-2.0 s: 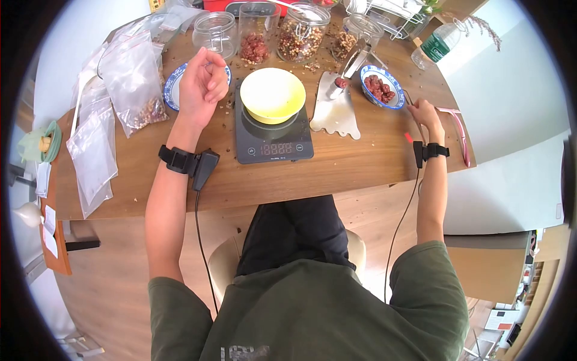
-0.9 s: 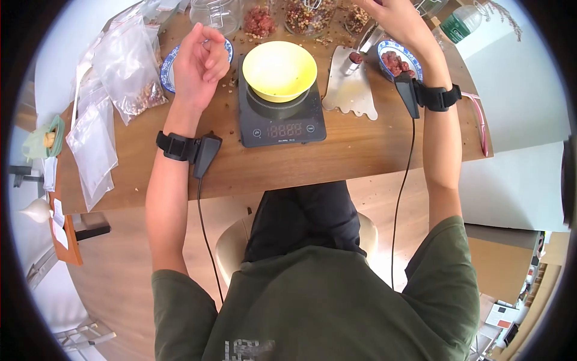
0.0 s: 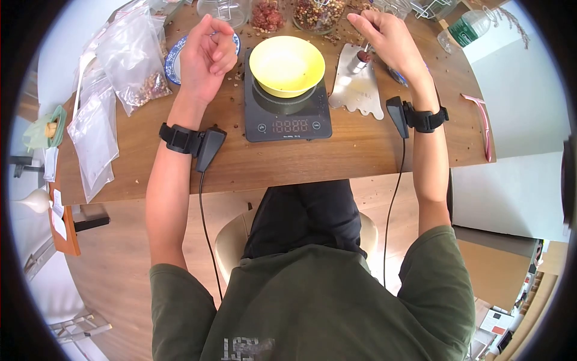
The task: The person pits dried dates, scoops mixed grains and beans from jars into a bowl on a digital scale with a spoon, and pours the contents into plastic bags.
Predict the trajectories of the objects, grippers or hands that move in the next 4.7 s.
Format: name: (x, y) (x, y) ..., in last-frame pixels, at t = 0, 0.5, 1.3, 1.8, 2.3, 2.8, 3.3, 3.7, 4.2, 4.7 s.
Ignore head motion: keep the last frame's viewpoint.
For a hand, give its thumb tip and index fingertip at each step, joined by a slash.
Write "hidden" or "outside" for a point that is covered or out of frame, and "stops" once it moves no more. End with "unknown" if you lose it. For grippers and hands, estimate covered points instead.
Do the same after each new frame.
metal tweezers: (440, 104) (440, 104) (440, 104) (440, 104) (439, 105) (415, 70) (387, 63) (364, 60) (321, 61) (488, 53)
dried red date: (363, 56) (363, 56) (363, 56) (363, 56) (363, 56) (363, 56) (363, 53) (324, 50) (290, 84) (290, 84)
right hand: (352, 18)/(375, 32) (353, 18)/(373, 37) outside/(397, 19) (461, 56)/(463, 62) (435, 96)/(444, 103) (427, 78)/(432, 78) (404, 76)/(405, 69) (388, 73)/(386, 62) (350, 73)/(349, 61) (488, 66)/(483, 62)

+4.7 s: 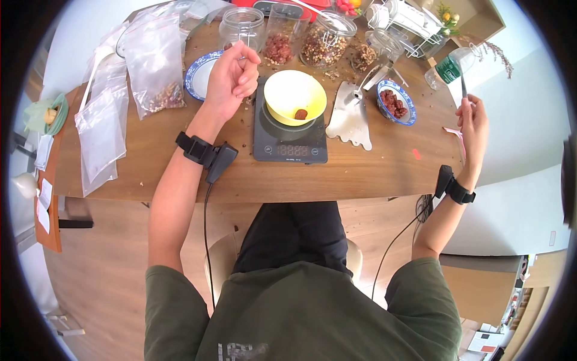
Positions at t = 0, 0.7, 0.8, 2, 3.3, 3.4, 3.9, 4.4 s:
metal tweezers: (464, 90) (421, 135) (421, 135) (422, 145) stops
white long-handled measuring spoon: (311, 9) (311, 9) (311, 9) outside (391, 38) (391, 39) (401, 43) (400, 45)
right hand: (465, 100)/(462, 97) (418, 135)/(425, 136) (419, 133)/(426, 136) outside (399, 31)/(396, 34) (404, 31)/(400, 34) (416, 35)/(411, 37) (416, 41)/(410, 42)

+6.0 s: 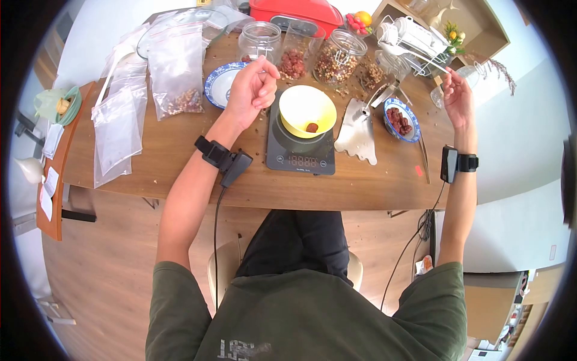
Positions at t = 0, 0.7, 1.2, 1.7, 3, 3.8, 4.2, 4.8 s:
white long-handled measuring spoon: (426, 59) (353, 91) (449, 39) (404, 63) (431, 63) (378, 80) (357, 89) (378, 74)
right hand: (454, 75)/(444, 67) (379, 85)/(369, 87) (470, 42)/(461, 38) (415, 55)/(412, 58) (454, 79)/(450, 76) (417, 74)/(406, 74) (377, 83)/(371, 89) (384, 77)/(381, 69)

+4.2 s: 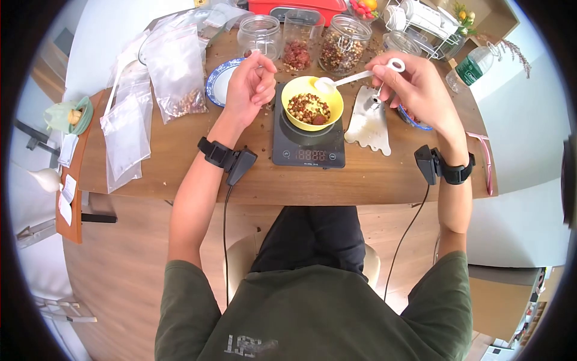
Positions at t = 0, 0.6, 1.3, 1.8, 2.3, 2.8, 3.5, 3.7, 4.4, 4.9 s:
white long-handled measuring spoon: (358, 76) (370, 57) outside (349, 14) (335, 18) (313, 8) (291, 69) (294, 89) outside (337, 15)
left hand: (255, 54)/(272, 70) (343, 53)/(346, 42) outside (349, 7)/(353, 16) (328, 8)/(336, 13) (293, 1)/(304, 2) (262, 52)/(275, 61) (287, 85)/(293, 92) outside (333, 4)/(339, 12)
right hand: (378, 67)/(373, 75) (384, 60)/(380, 51) (479, 55)/(473, 38) (473, 54)/(466, 40) (474, 51)/(466, 40) (466, 51)/(459, 40) (393, 54)/(394, 57) (393, 53)/(393, 56) (394, 56)/(396, 62) (395, 56)/(396, 63)

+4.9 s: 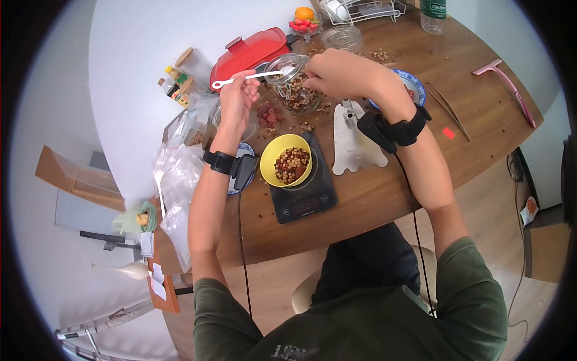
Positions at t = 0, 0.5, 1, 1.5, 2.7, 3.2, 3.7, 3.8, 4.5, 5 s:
white long-handled measuring spoon: (253, 77) (228, 82) (229, 154) (227, 140) (252, 78) stops
clear zip plastic bag: (181, 229) (181, 229) (181, 229) (181, 229) (181, 229) (185, 226) (188, 227) (201, 229) (232, 216) (243, 219)
left hand: (242, 73)/(254, 71) (209, 89)/(219, 82) (203, 159)/(217, 152) (217, 147)/(230, 140) (154, 188)/(159, 181) (168, 218)/(168, 214) (163, 213)/(165, 212) (175, 212)/(177, 210) (196, 210)/(201, 211) (213, 211)/(221, 213)
right hand: (309, 80)/(321, 81) (310, 81)/(322, 79) (311, 80)/(316, 79) (311, 78)/(318, 76) (308, 80)/(320, 79) (308, 79)/(322, 76) (301, 67)/(304, 57) (261, 112)/(260, 105) (257, 205)/(258, 199) (263, 225)/(269, 215)

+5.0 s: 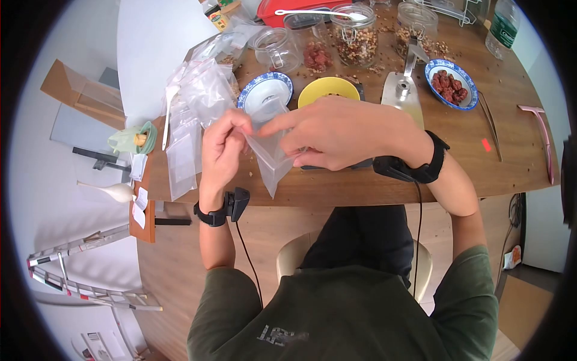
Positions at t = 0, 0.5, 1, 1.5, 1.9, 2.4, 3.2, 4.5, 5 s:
yellow bowl: (328, 90) (328, 90) (328, 90) (328, 90) (328, 90) (326, 100) (300, 85) (280, 53) (312, 63)
clear zip plastic bag: (270, 149) (270, 148) (268, 147) (266, 144) (265, 133) (273, 131) (297, 135) (255, 140) (212, 109)
left hand: (239, 130)/(249, 133) (263, 188)/(238, 90) (285, 177)/(236, 89) (282, 168)/(245, 90) (280, 154)/(244, 92) (286, 146)/(251, 93) (315, 134)/(264, 91) (264, 124)/(199, 119) (206, 90)/(161, 105)
right hand: (301, 160)/(310, 150) (306, 159)/(325, 150) (307, 162)/(323, 151) (307, 153)/(291, 140) (320, 92)/(316, 82) (351, 80)/(348, 79) (315, 78)/(314, 63) (322, 36)/(306, 15) (340, 40)/(329, 29)

